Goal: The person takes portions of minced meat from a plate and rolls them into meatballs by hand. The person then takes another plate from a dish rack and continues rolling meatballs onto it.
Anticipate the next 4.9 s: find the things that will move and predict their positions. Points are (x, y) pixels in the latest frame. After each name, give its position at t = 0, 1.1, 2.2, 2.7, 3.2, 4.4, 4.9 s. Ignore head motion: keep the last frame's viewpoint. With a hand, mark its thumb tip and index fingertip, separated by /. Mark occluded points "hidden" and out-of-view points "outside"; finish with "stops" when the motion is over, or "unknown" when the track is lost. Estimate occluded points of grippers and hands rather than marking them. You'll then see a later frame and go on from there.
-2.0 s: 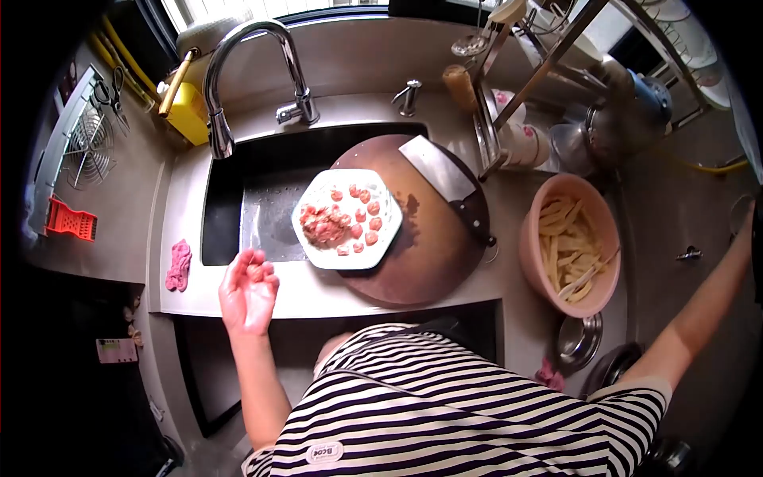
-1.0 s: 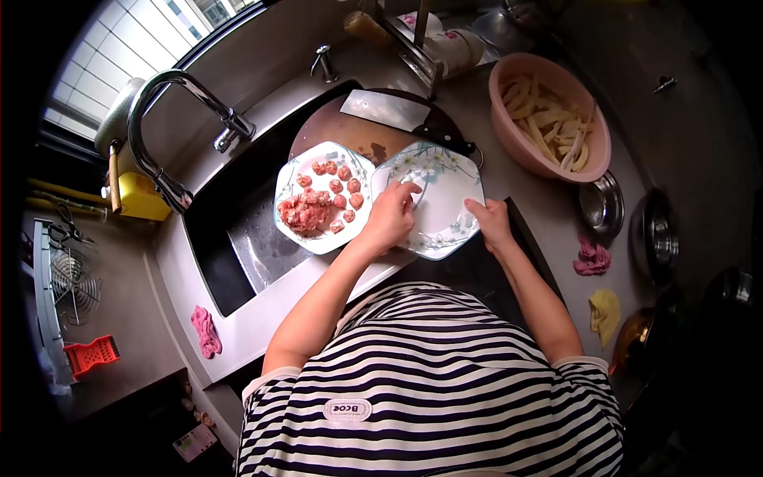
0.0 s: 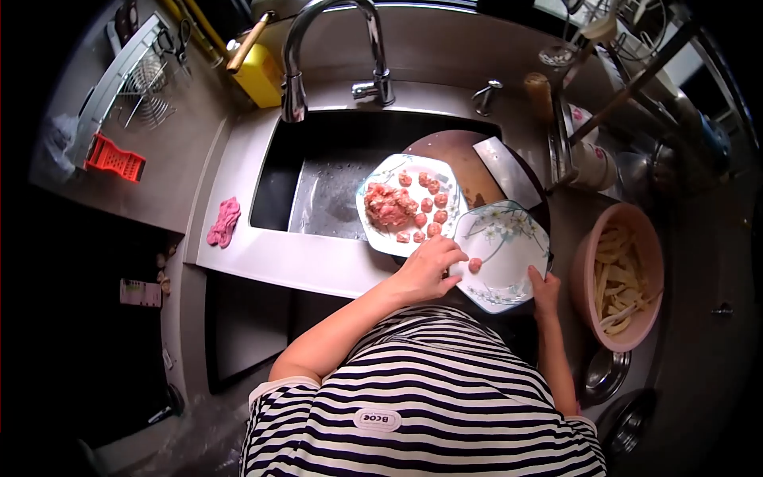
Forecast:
white floral hexagonal plate: (498, 256) (504, 249) (514, 231) stops
cleaver with black handle: (513, 178) (501, 188) (488, 160) stops
left hand: (456, 280)/(465, 261) (458, 277)/(462, 268) (383, 211)/(356, 177) (378, 216)/(363, 190) (373, 208)/(370, 191) (331, 175)/(364, 193) (359, 189)/(418, 193)
right hand: (531, 267)/(526, 269) (551, 227)/(556, 212) (429, 208)/(430, 192) (383, 195)/(377, 191) (383, 199)/(379, 190) (379, 215)/(370, 204) (416, 168)/(414, 184)

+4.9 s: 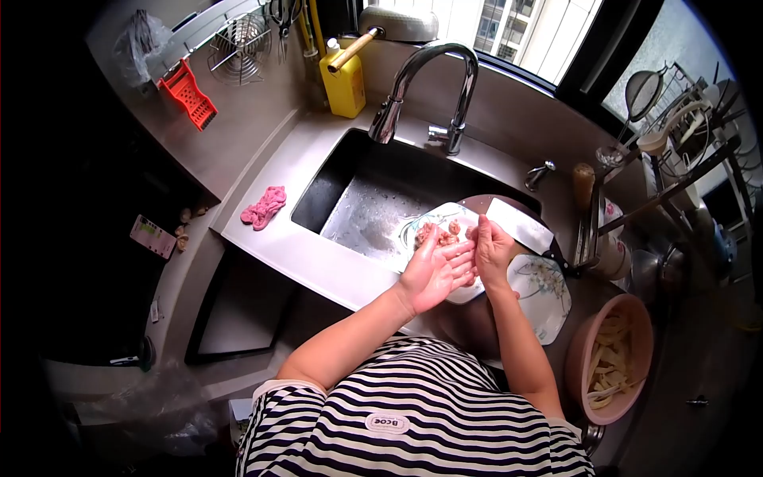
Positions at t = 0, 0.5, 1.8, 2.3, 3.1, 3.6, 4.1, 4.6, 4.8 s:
left hand: (431, 224)/(475, 243) (443, 235)/(466, 231) (437, 229)/(445, 254) (487, 279)/(476, 266) (488, 274)/(475, 269) (444, 236)/(469, 251) (503, 283)/(491, 274) (463, 225)/(488, 229) (463, 219)/(492, 224)
right hand: (479, 221)/(471, 235) (442, 239)/(458, 205) (462, 269)/(455, 254) (485, 249)/(464, 246) (485, 248)/(464, 251) (450, 278)/(450, 264) (502, 254)/(480, 249) (471, 251)/(481, 216) (474, 258)/(487, 215)

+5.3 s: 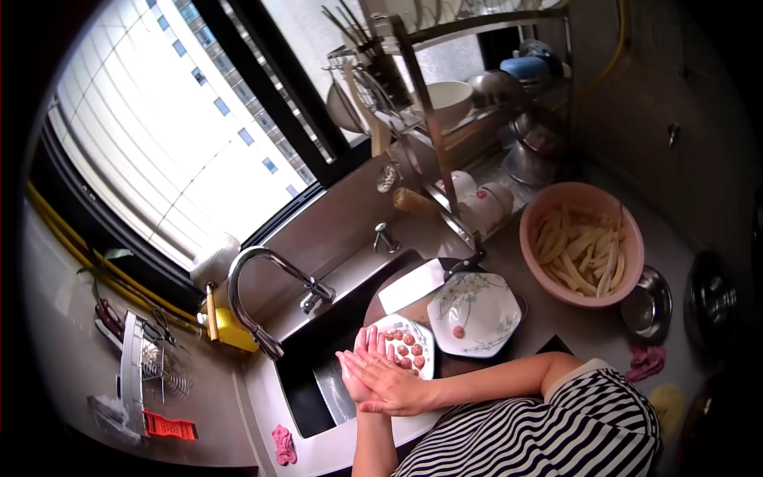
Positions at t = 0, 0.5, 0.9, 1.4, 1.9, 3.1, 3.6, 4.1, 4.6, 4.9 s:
left hand: (336, 355)/(362, 329) (358, 356)/(378, 328) (347, 360)/(372, 330) (356, 358)/(379, 336) (344, 383)/(366, 356) (360, 383)/(373, 379) (363, 378)/(376, 372) (361, 377)/(377, 367) (356, 367)/(371, 343) (354, 367)/(368, 356)
right hand: (360, 402)/(346, 356) (359, 386)/(351, 339) (354, 402)/(342, 357) (354, 381)/(342, 344) (349, 405)/(332, 369) (371, 417)/(383, 396) (581, 379)/(571, 380) (405, 370)/(402, 369) (351, 370)/(343, 341) (362, 387)/(349, 352)

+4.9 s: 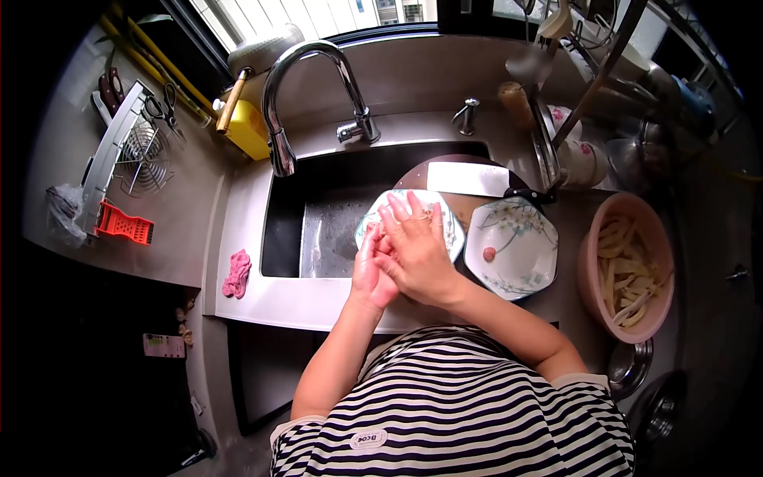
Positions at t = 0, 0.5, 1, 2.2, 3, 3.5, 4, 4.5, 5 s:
left hand: (373, 227)/(396, 224) (425, 263)/(420, 254) (362, 234)/(390, 238) (370, 240)/(395, 245) (366, 239)/(395, 242) (404, 262)/(422, 268) (388, 242)/(416, 251) (398, 252)/(426, 259) (382, 246)/(405, 253)
right hand: (378, 260)/(388, 210) (425, 230)/(395, 241) (439, 236)/(425, 212) (391, 299)/(384, 270) (476, 249)/(449, 245) (432, 236)/(406, 247) (438, 243)/(403, 237) (435, 244)/(420, 263) (432, 228)/(425, 264)

